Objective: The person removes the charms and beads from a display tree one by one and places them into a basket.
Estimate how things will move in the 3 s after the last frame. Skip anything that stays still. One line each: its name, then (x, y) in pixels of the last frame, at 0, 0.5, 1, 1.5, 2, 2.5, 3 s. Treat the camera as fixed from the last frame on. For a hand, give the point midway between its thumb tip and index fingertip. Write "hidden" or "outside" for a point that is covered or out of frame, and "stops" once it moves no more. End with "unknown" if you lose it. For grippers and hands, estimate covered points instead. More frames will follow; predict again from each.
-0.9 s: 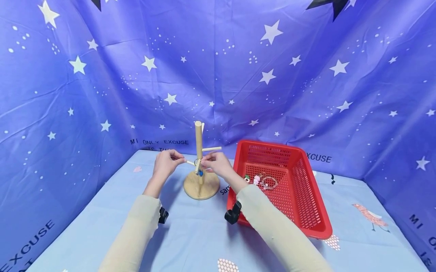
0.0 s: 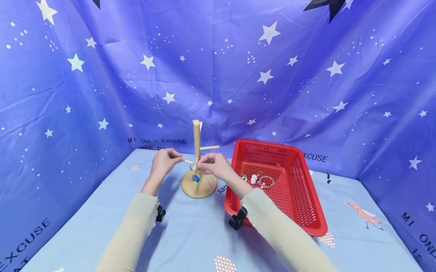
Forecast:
blue charm keychain with metal ring: (195, 175) (197, 178) (211, 173) (226, 169) (239, 170) (248, 183) (253, 197)
right hand: (200, 166) (202, 169) (217, 165) (233, 161) (250, 162) (255, 177) (259, 187)

